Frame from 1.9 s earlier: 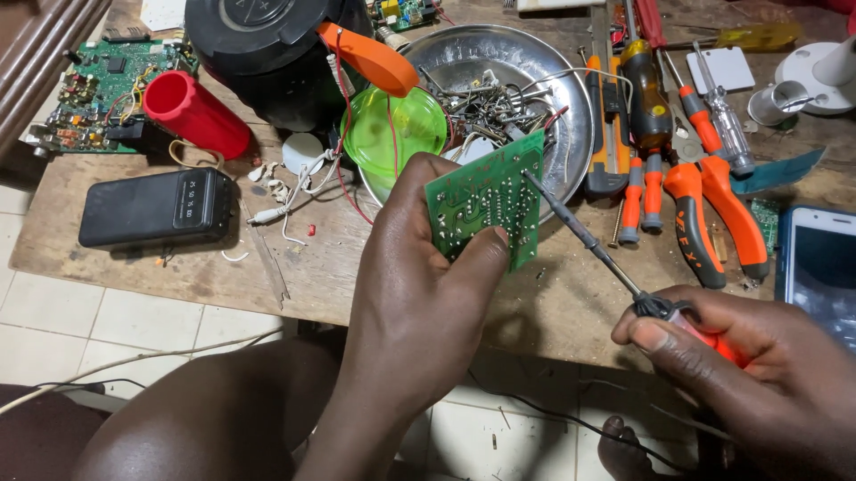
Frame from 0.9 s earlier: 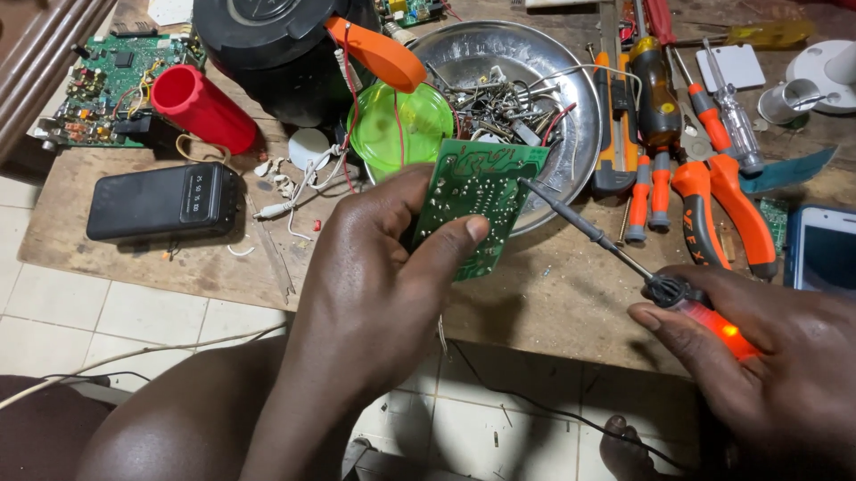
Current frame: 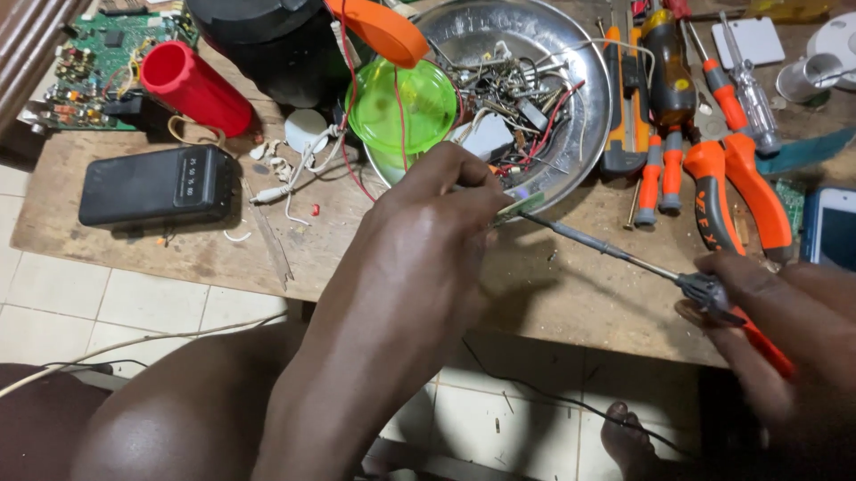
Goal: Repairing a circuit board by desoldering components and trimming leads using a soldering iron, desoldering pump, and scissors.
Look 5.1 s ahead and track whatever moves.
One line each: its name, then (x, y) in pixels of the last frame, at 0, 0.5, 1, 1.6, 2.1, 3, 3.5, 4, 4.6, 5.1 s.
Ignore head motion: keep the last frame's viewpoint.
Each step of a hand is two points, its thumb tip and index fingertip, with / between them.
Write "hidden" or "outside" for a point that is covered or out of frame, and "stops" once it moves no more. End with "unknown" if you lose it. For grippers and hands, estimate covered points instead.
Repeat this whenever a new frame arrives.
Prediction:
small green circuit board: (515, 206) (498, 201) (498, 200) (502, 202) (492, 200) (485, 203) (487, 201) (477, 203) (490, 195) (494, 191)
soldering iron with red handle: (685, 282) (700, 279) (701, 278) (685, 286) (660, 291) (682, 274) (678, 276) (680, 279) (675, 277) (672, 286)
left hand: (464, 249)/(500, 255) (488, 220)/(469, 223) (493, 205)/(505, 202) (510, 216)/(515, 185) (499, 212)/(496, 204) (487, 206)/(501, 183) (491, 208)/(491, 203) (475, 218)/(487, 213) (491, 202)/(507, 176) (501, 197)/(494, 157)
right hand: (693, 319)/(692, 274) (702, 320)/(708, 276) (695, 319)/(696, 284) (687, 323)/(671, 302) (653, 332)/(653, 354) (674, 321)/(681, 270) (673, 322)/(679, 270) (678, 327)/(684, 260) (671, 321)/(676, 278) (674, 329)/(656, 309)

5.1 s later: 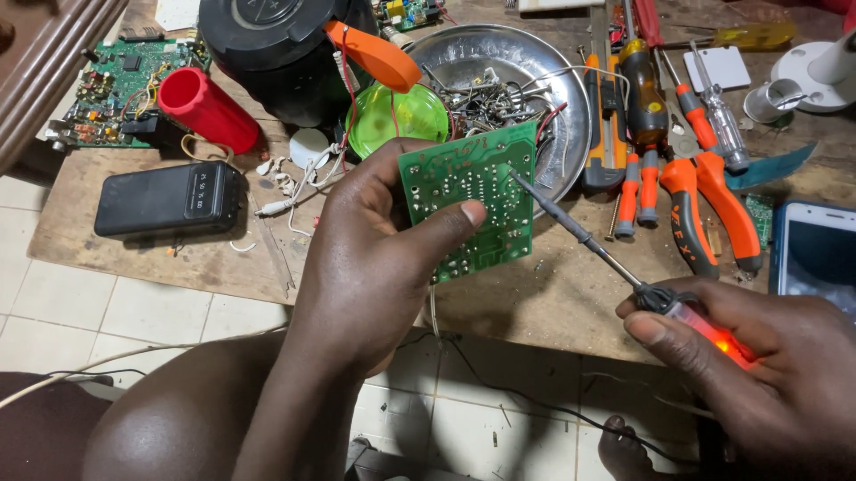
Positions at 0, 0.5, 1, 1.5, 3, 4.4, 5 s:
small green circuit board: (472, 200) (478, 196) (537, 237) (488, 193) stops
soldering iron with red handle: (643, 290) (646, 287) (663, 270) (638, 283) (638, 280) (630, 287) (628, 283)
left hand: (478, 206)/(472, 170) (484, 208)/(473, 180) (548, 236)/(550, 207) (497, 194)/(481, 169) (507, 201)/(492, 178) (501, 203)/(480, 211) (504, 199)/(485, 192)
right hand: (645, 329)/(630, 312) (644, 327)/(633, 314) (662, 304)/(649, 333) (631, 315)/(648, 359) (632, 316)/(655, 376) (622, 321)/(629, 344) (621, 318)/(619, 326)

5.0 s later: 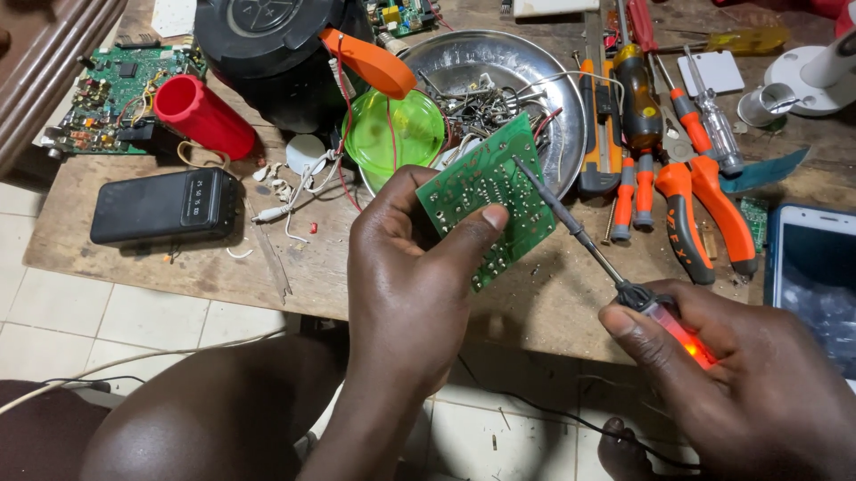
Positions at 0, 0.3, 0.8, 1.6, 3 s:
left hand: (499, 205)/(480, 199) (500, 207)/(478, 173) (501, 207)/(484, 177) (495, 206)/(484, 200) (506, 203)/(487, 204)
right hand: (617, 322)/(616, 330) (614, 320)/(639, 357) (620, 322)/(618, 323) (619, 324)/(641, 365) (631, 322)/(587, 349)

